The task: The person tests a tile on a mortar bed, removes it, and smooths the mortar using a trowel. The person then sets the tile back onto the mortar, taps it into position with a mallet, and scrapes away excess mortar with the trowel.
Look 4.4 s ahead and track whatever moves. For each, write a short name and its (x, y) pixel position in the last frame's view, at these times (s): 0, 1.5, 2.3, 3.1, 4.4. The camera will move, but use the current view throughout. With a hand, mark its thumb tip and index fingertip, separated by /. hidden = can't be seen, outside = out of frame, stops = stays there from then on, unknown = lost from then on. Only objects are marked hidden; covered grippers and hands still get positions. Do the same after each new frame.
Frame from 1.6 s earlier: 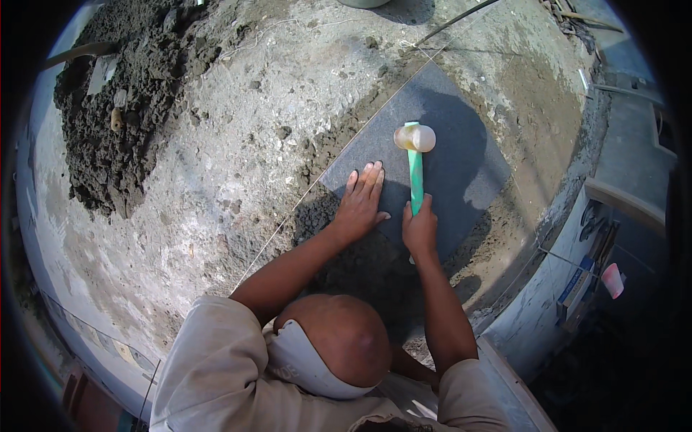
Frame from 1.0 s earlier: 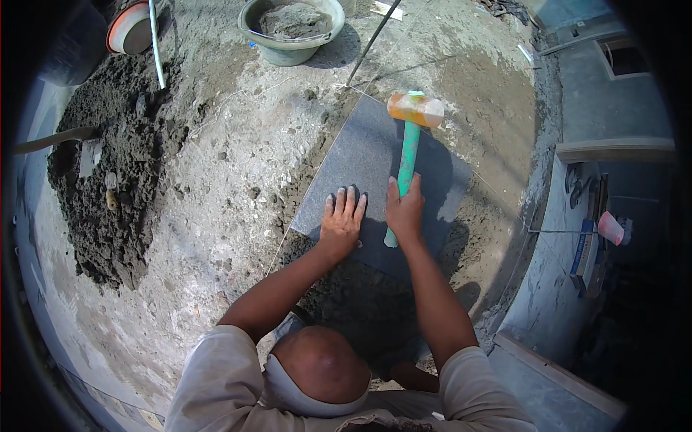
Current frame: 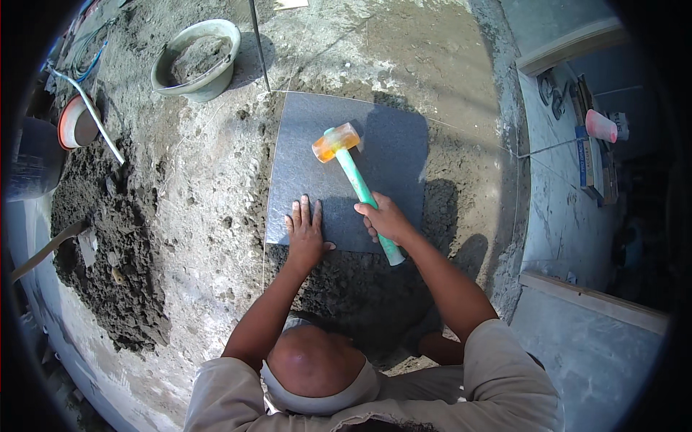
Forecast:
rubber mallet with green handle: (353, 175) (349, 137) (311, 226) (404, 146) (388, 199)
left hand: (332, 248)/(317, 203) (379, 242)/(321, 227) (380, 229)/(332, 221) (369, 214)/(320, 216) unknown
right hand: (357, 207)/(363, 209) (389, 167)/(382, 156) (350, 223)/(341, 210) (431, 179)/(430, 175) (415, 212)/(419, 213)

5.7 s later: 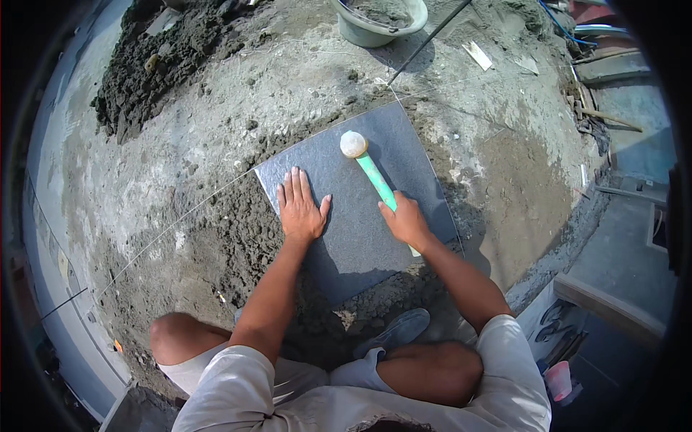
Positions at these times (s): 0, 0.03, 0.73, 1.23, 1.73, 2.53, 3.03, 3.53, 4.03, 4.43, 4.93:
rubber mallet with green handle: (372, 174) (370, 172) (415, 220) (411, 188) (335, 181) (326, 201) (325, 267) (347, 269) (349, 263) (386, 265) (374, 259)
right hand: (384, 203)/(395, 204) (381, 203)/(393, 203) (384, 240)/(382, 241) (387, 222)/(387, 226) (329, 217)/(336, 218) (335, 226)/(343, 226) (349, 295)/(355, 283) (373, 295)/(379, 287) (369, 295)/(376, 290) (386, 300)/(385, 300) (374, 294)/(374, 299)

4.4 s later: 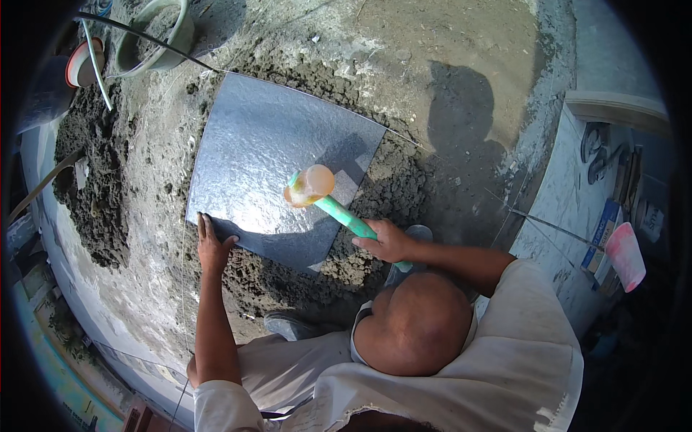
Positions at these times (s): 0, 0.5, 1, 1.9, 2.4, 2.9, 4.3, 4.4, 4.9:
rubber mallet with green handle: (337, 212) (318, 215) (310, 198) (232, 215) (292, 218) (313, 271) (301, 278) (300, 259) (293, 259)
left hand: (233, 239)/(202, 214) (236, 241)/(202, 217) (241, 241)/(212, 226) (299, 246)/(269, 237) (233, 242)/(229, 221) (235, 247)/(229, 222) (241, 233)/(205, 195) stops
right hand: (356, 246)/(362, 244) (337, 249)/(348, 251) (329, 233)/(341, 230) (255, 220)/(262, 205) (325, 242)/(337, 223) (321, 293)/(336, 285) (303, 298)/(316, 295) (312, 287)/(327, 285) (319, 284)/(335, 274)

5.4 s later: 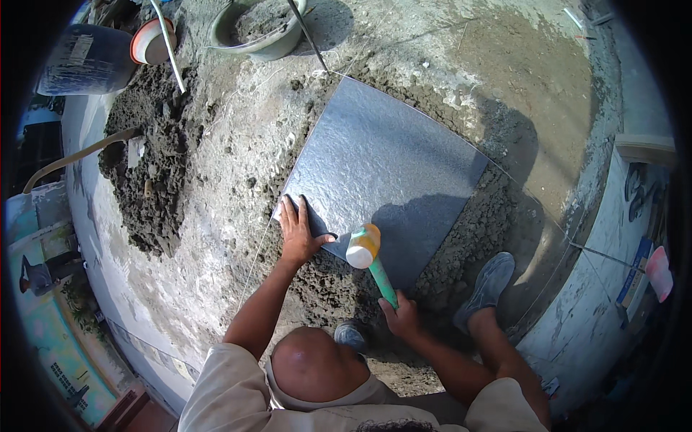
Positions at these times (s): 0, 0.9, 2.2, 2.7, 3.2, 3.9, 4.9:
rubber mallet with green handle: (375, 269) (402, 277) (385, 295) (405, 284) (377, 233) (371, 217) (539, 260)
right hand: (381, 301)/(389, 301) (393, 307)/(387, 306) (415, 304)/(430, 291) (431, 301)/(447, 287) (380, 268)/(376, 277) (377, 252)/(383, 258) (538, 293)/(547, 295)

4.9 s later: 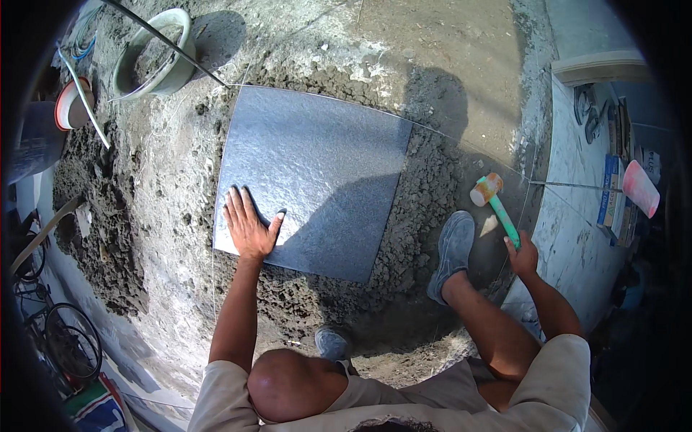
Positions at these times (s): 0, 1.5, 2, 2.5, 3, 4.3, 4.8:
trowel with wooden handle: (100, 244) (100, 244) (100, 244) (100, 244) (100, 244) (91, 303) (294, 264)
left hand: (281, 212)/(240, 189) (286, 217)/(253, 198) (284, 240)/(278, 240) (218, 324)/(213, 326) (151, 396)/(144, 396) (117, 340)/(107, 334) (257, 345)/(246, 335)
right hand: (507, 240)/(518, 239) (318, 220)/(324, 182) (394, 199)/(394, 167) (465, 170)/(469, 138) (291, 183)/(291, 145) (256, 316)/(263, 301) (309, 296)/(318, 272)

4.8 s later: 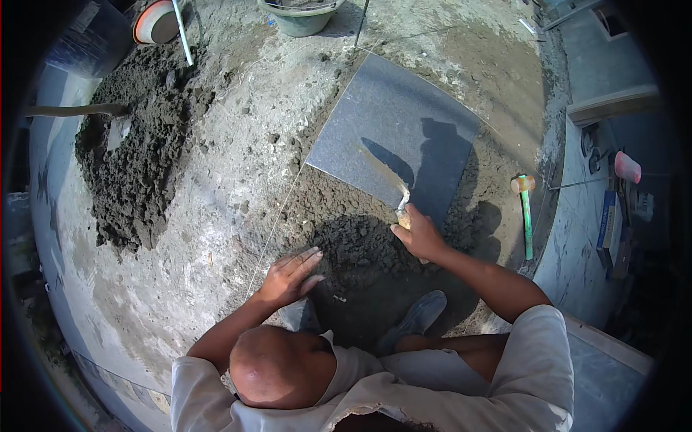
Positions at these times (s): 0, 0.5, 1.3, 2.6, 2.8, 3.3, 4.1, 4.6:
trowel with wooden handle: (396, 186) (380, 195) (371, 199) (407, 271) stops
left hand: (319, 277)/(319, 256) (310, 237)/(304, 221) (315, 226)/(301, 207) (363, 166)/(345, 133) (369, 167)/(346, 131) (365, 173)/(351, 132) (375, 175)/(357, 134) (385, 162)/(375, 136)
right hand: (394, 227)/(403, 208) (388, 225)/(398, 217) (385, 235)/(391, 228) (434, 170)/(450, 150) (450, 120)/(470, 111) (452, 138)/(468, 125) (442, 136)/(454, 118) (400, 59)/(400, 54)

